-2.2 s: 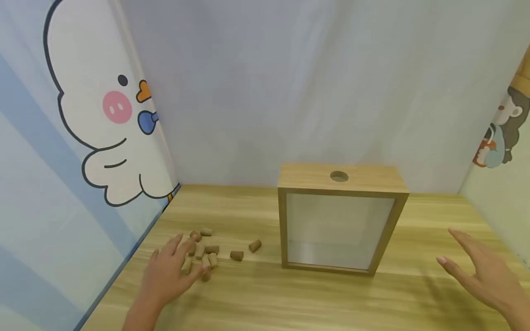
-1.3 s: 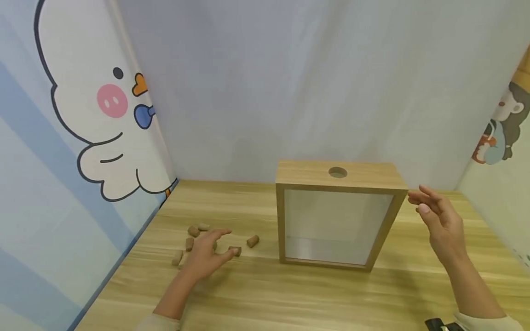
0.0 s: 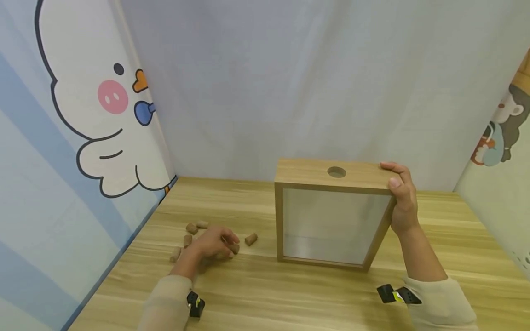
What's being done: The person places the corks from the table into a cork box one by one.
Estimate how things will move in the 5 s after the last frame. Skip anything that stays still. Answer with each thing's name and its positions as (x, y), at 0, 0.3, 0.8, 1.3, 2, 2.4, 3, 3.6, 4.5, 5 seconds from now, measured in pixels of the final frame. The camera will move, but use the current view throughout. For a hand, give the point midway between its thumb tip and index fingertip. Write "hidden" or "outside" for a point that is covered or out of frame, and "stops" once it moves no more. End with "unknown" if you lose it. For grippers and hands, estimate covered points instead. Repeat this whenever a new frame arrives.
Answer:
brown cork: (234, 248) (235, 246) (250, 227) (251, 196) (289, 160) (324, 158) (335, 162) (298, 239) stops
left hand: (234, 243) (238, 243) (253, 222) (254, 194) (288, 163) (319, 159) (331, 163) (318, 186) (265, 233) (256, 232)

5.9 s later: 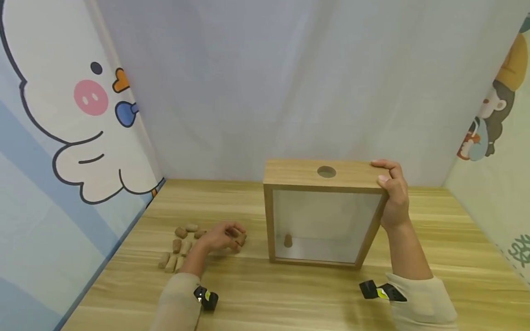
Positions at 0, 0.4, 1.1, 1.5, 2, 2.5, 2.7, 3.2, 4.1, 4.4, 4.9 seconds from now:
brown cork: (240, 239) (238, 237) (243, 219) (244, 201) (254, 181) (279, 172) (286, 170) (307, 166) (319, 162) (324, 165) (292, 251)
left hand: (240, 236) (238, 234) (245, 216) (247, 198) (253, 180) (276, 171) (284, 170) (302, 166) (313, 163) (317, 165) (312, 168)

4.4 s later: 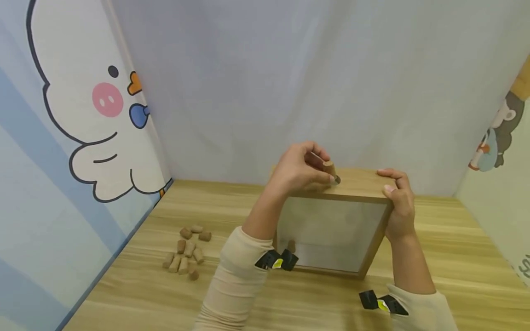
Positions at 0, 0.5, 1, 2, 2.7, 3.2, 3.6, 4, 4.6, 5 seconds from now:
brown cork: (330, 170) (296, 253) stops
brown cork: (193, 274) (193, 274) (193, 274) (193, 274) (193, 274) (199, 274) (211, 261) (235, 241) (258, 204) (276, 183)
left hand: (323, 170) (318, 172) (280, 198) (230, 231) (205, 253) (201, 267) (215, 251) (237, 229) (256, 198) (274, 181)

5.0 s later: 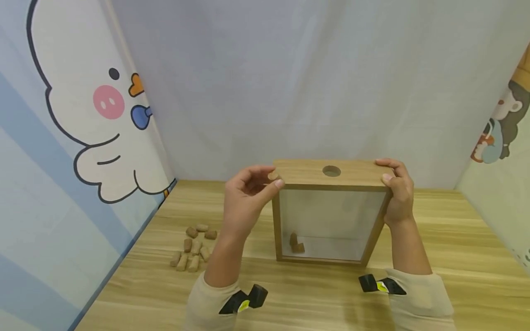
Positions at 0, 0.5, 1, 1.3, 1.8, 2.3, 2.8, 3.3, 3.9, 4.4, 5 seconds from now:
brown cork: (275, 177) (314, 162) (327, 160) (332, 169) (334, 231) stops
pale tan cork: (205, 254) (205, 254) (205, 254) (205, 254) (205, 254) (205, 254) (205, 254) (205, 254) (205, 253) (216, 247) (235, 226)
left hand: (274, 176) (313, 163) (327, 161) (326, 159) (305, 182) (252, 224) (218, 245) (207, 245) (210, 247) (220, 241) (236, 224)

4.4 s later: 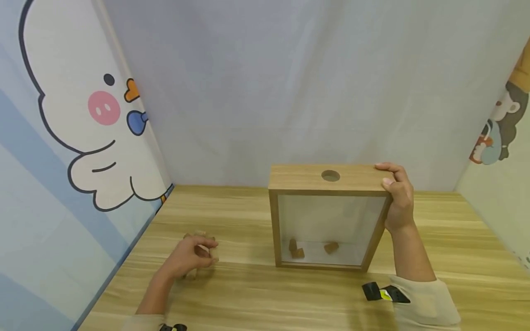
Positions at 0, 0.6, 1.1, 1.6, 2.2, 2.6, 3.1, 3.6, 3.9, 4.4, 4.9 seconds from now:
pale tan cork: (213, 255) (232, 233) (247, 211) (261, 177) (312, 167) (322, 164) (304, 244) stops
left hand: (217, 248) (233, 231) (248, 209) (263, 178) (308, 168) (318, 168) (307, 183) (277, 229) (260, 242) (228, 256) (198, 260)

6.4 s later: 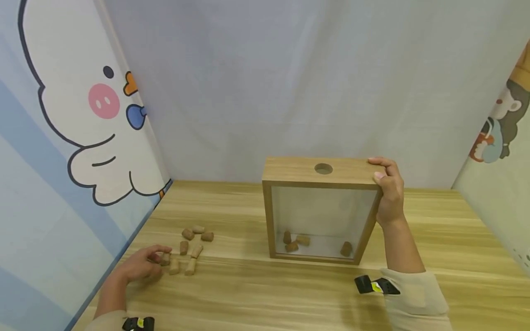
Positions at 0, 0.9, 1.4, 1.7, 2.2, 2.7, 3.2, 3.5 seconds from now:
pale tan cork: (165, 258) (173, 251) (201, 238) (218, 234) (234, 225) (249, 199) (269, 174) (286, 163)
left hand: (170, 255) (180, 242) (204, 232) (219, 229) (235, 220) (249, 197) (267, 174) (284, 163)

